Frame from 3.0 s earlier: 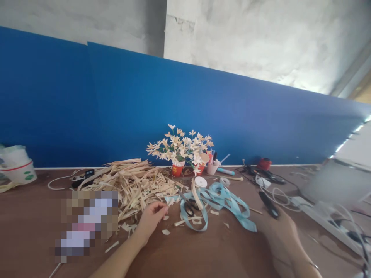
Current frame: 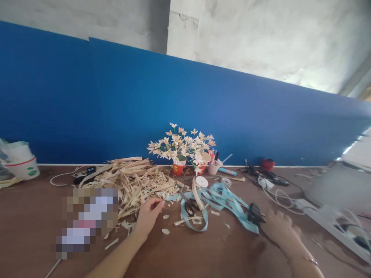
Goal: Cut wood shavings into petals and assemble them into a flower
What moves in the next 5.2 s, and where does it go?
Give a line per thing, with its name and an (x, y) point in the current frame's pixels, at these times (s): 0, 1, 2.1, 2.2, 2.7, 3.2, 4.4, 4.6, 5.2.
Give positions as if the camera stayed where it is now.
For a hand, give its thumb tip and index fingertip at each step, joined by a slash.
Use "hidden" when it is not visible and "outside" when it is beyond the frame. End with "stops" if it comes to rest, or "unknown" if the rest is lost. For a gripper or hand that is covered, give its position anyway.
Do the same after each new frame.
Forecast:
wood-shaving petal: (166, 217) (170, 200) (167, 203) (167, 203) (167, 203) hidden hidden hidden hidden
right hand: (262, 217)/(263, 215) (174, 200)/(169, 198) (171, 202)/(170, 204) (171, 202)/(170, 204) (172, 203)/(170, 205) (175, 198)/(172, 194) (171, 201)/(171, 205) (172, 201)/(171, 200) (172, 202)/(172, 207)

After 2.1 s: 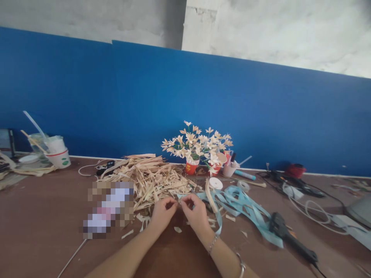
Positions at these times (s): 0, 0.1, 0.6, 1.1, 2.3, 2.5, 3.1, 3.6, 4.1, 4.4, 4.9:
right hand: (184, 202)/(182, 203) (184, 202)/(183, 204) (184, 203)/(183, 204) (188, 198)/(186, 193) (184, 201)/(184, 204) (185, 201)/(184, 199) (185, 201)/(185, 207) (186, 199)/(186, 206) (187, 202)/(186, 197) (184, 203)/(183, 203) (185, 203)/(183, 205)

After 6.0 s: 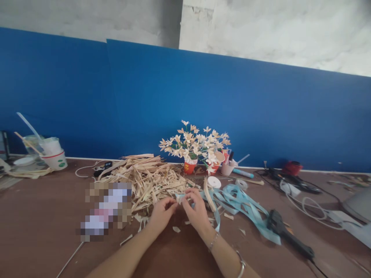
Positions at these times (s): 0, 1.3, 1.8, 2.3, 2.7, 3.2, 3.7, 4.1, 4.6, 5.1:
black hot glue gun: (281, 228) hidden hidden (240, 204) (189, 209) stops

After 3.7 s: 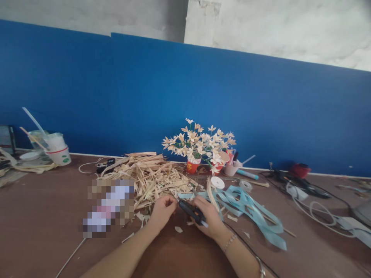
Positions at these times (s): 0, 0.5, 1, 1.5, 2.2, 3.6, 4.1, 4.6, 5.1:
black hot glue gun: (192, 212) (193, 212) (193, 212) (194, 211) (291, 214) (275, 216) (277, 220) (280, 228) (280, 228)
wood-shaving petal: (179, 229) (179, 229) (179, 229) (179, 229) (179, 229) (179, 229) (179, 229) (180, 215) (182, 202)
right hand: (197, 217)/(194, 213) (196, 217)/(194, 213) (197, 218)/(195, 214) (197, 216)/(194, 211) (282, 220)/(284, 219) (277, 224)/(275, 218) (254, 209)/(253, 207) (180, 229)/(176, 230) (185, 203)/(183, 205)

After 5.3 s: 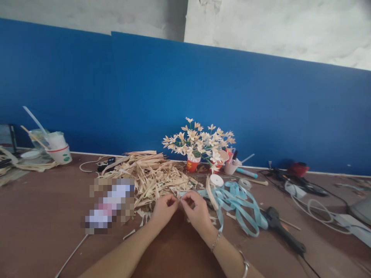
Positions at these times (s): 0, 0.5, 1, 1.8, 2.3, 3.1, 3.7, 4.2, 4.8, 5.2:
left hand: (179, 202)/(177, 207) (179, 203)/(177, 208) (179, 203)/(177, 208) (179, 202)/(181, 206) (180, 204)/(181, 200) (177, 202)/(180, 204) (177, 205)/(180, 208) (175, 201)/(178, 205) (177, 202)/(180, 206) (179, 202)/(181, 207)
right hand: (184, 201)/(182, 202) (185, 201)/(182, 202) (185, 202)/(182, 203) (189, 192)/(190, 201) (185, 198)/(186, 206) (186, 201)/(186, 197) (182, 206)/(181, 209) (189, 200)/(190, 201) (184, 200)/(186, 209) (186, 199)/(187, 206)

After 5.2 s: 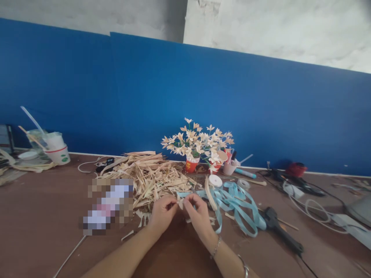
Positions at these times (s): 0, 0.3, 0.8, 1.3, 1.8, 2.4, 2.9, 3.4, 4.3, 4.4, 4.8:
black hot glue gun: (275, 224) (275, 224) (275, 224) (275, 224) (275, 224) (275, 224) (275, 224) (275, 224) (273, 221) (273, 221) (293, 210)

